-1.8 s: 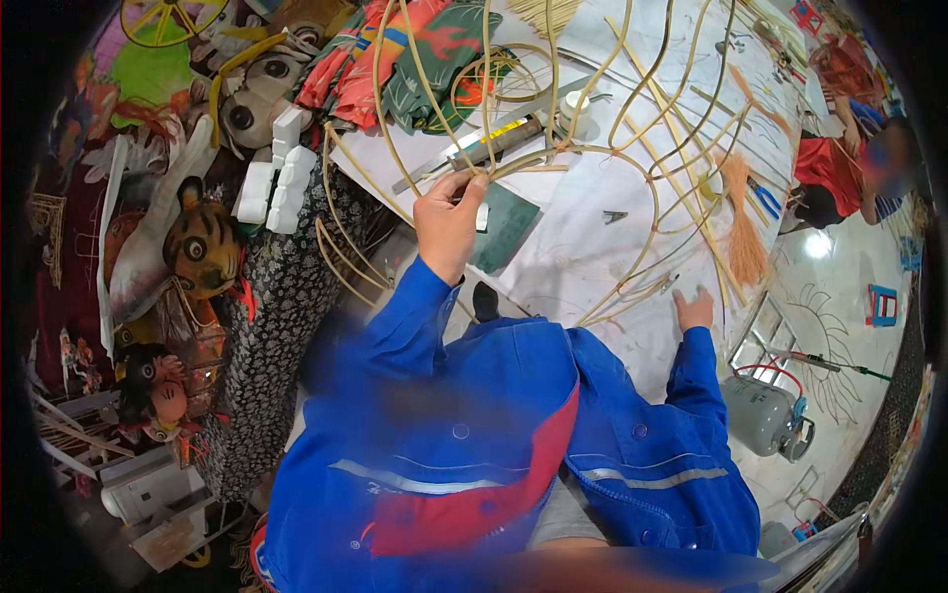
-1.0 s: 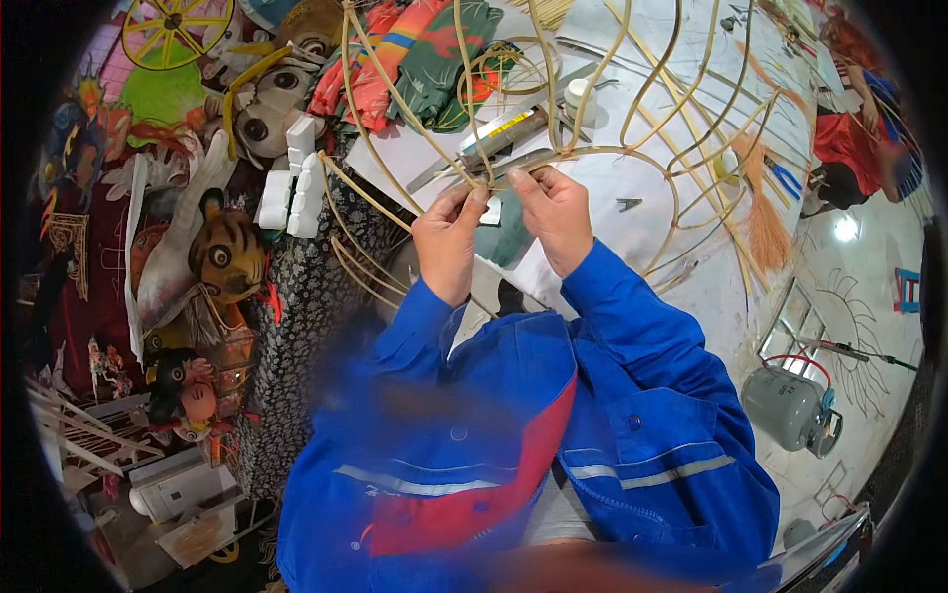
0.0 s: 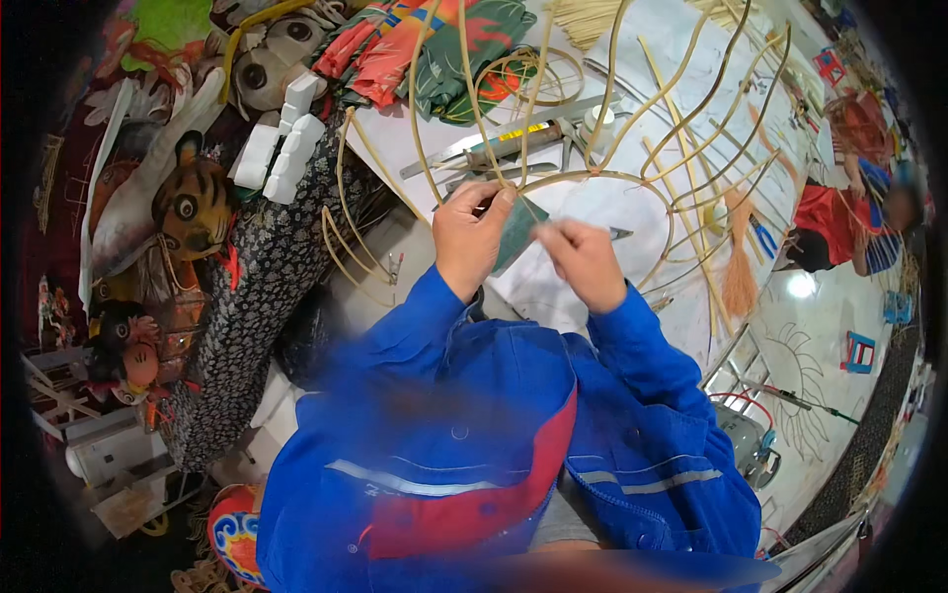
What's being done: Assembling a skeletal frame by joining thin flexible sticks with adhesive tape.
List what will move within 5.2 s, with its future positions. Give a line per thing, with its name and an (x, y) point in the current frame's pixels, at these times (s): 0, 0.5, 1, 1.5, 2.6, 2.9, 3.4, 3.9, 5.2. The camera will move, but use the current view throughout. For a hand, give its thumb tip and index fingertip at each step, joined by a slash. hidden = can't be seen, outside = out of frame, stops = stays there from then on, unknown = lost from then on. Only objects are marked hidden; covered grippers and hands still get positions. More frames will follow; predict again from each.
curved bamboo stick frame: (575, 172) (595, 174) (578, 171) (574, 167) (584, 159) (590, 173) (590, 177) (567, 166) (572, 176)
thin binding strip: (527, 212) (529, 91) (532, 192) (509, 199) (520, 182) (517, 158) (509, 146) (519, 86) (514, 211)
left hand: (510, 193)/(508, 190) (531, 192)/(527, 188) (509, 191)/(504, 187) (494, 192)/(492, 188) (518, 194)/(513, 187) (524, 199)/(522, 192) (525, 200)/(523, 192) (502, 189)/(498, 185) (505, 198)/(502, 194)
right hand: (546, 232)/(539, 242) (521, 2)/(523, 13) (545, 194)/(552, 158) (529, 208)/(517, 210) (546, 195)/(543, 187) (540, 135)/(541, 134) (529, 120)/(527, 120) (542, 1)/outside (524, 235)/(522, 232)

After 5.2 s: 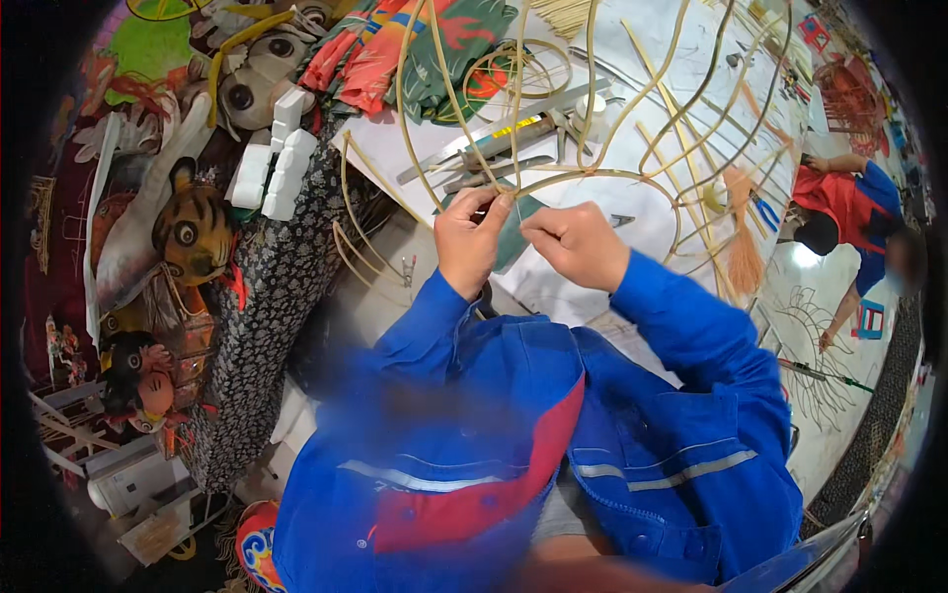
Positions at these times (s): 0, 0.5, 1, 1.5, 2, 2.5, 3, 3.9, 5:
curved bamboo stick frame: (573, 172) (582, 169) (584, 176) (572, 166) (559, 155) (558, 157) (562, 155) (565, 164) (581, 158)
thin binding strip: (518, 212) (515, 176) (520, 161) (522, 201) (490, 189) (496, 205) (494, 177) (512, 193) (513, 178)
left hand: (508, 200)/(504, 195) (525, 199)/(523, 194) (527, 196)/(524, 194) (505, 188)/(504, 190) (485, 183)/(481, 185) (490, 197)/(483, 188) (512, 196)/(503, 182) (500, 194)/(492, 190) (521, 199)/(513, 185)
right hand: (531, 236)/(529, 233) (532, 176)/(538, 172) (533, 134)/(539, 132) (530, 226)/(528, 207) (498, 195)/(488, 191) (512, 217)/(501, 213) (510, 177)/(517, 172) (519, 206)/(517, 184) (526, 182)/(526, 175)

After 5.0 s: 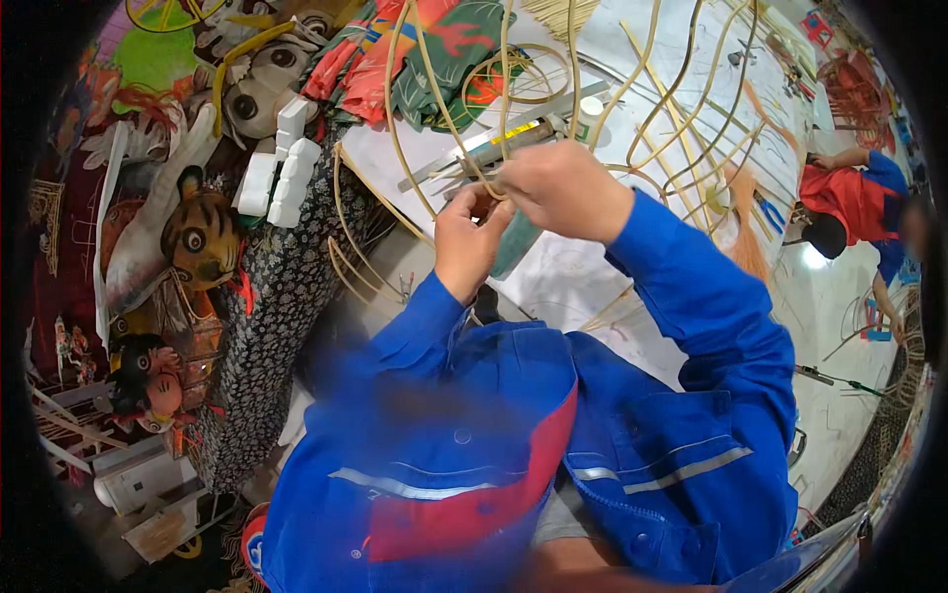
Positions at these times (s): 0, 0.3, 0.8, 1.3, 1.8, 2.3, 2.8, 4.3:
thin binding strip: (501, 185) (489, 173) (511, 203) (494, 198) (508, 213) (486, 183) (513, 196) (514, 213)
left hand: (511, 206)/(503, 192) (511, 203)/(507, 197) (497, 199)/(494, 195) (488, 201)/(483, 196) (493, 209)/(487, 199) (505, 203)/(501, 197) (492, 195)/(491, 193) (507, 206)/(506, 192)
right hand: (512, 189)/(512, 182) (507, 171)/(506, 164) (525, 210)/(532, 200) (505, 203)/(491, 200) (525, 233)/(525, 234) (501, 177)/(505, 172) (525, 200)/(528, 186) (527, 238)/(521, 230)

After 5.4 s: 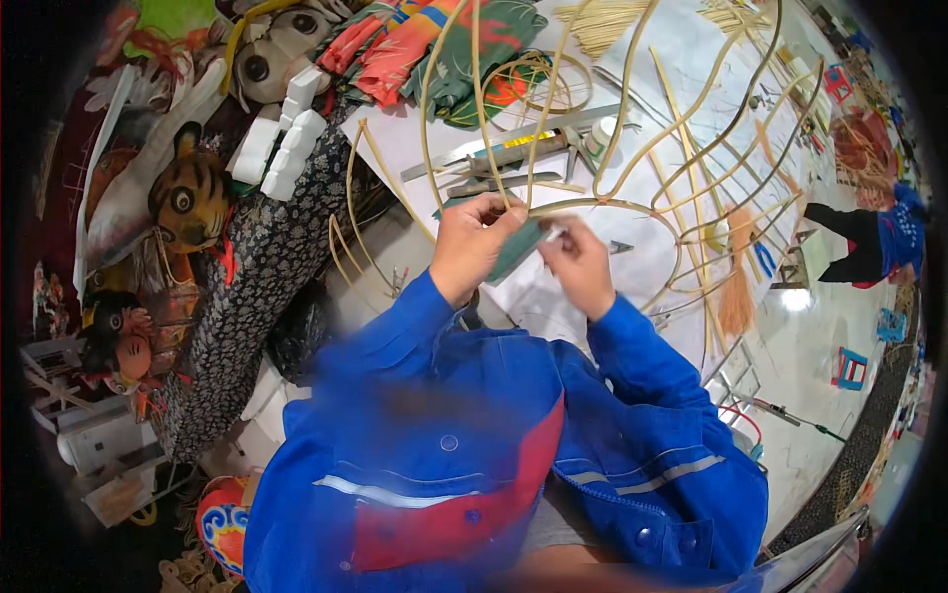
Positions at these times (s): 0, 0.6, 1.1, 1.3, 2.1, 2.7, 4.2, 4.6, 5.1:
curved bamboo stick frame: (581, 200) (594, 202) (603, 200) (613, 195) (598, 184) (591, 189) (609, 189) (605, 189) (582, 191)
thin binding strip: (538, 221) (531, 223) (536, 229) (553, 208) (531, 186) (503, 222) (540, 187) (534, 191) (510, 208)
left hand: (523, 214)/(523, 209) (525, 230)/(522, 200) (533, 223)/(535, 197) (537, 227)/(542, 202) (511, 211)/(519, 206) (501, 229)/(499, 232) (524, 237)/(530, 190) (515, 237)/(528, 201) (492, 226)/(494, 222)
right hand: (540, 246)/(540, 225) (538, 225)/(528, 220) (546, 247)/(541, 238) (566, 214)/(570, 211) (554, 194)/(557, 193) (520, 239)/(513, 224) (557, 186)/(562, 187) (547, 193)/(553, 194) (531, 220)/(532, 211)

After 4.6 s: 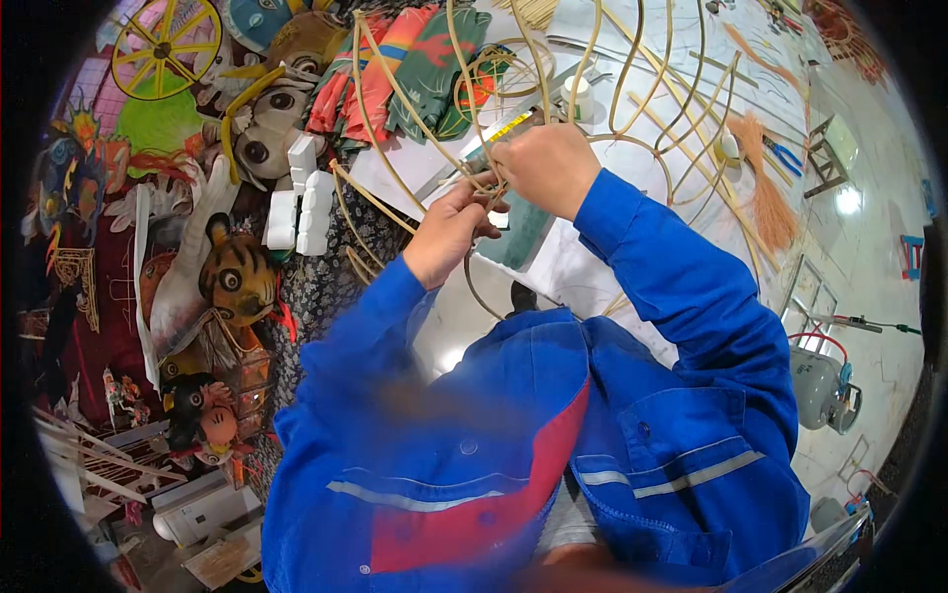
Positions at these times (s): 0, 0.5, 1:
curved bamboo stick frame: (563, 141) (547, 151) (536, 154)
thin binding strip: (496, 168) (482, 191) (471, 219)
left hand: (493, 214)/(499, 179) (474, 212)/(478, 208) (479, 230)/(477, 229)
right hand: (509, 165)/(516, 164) (499, 194)/(499, 185) (491, 225)/(478, 216)

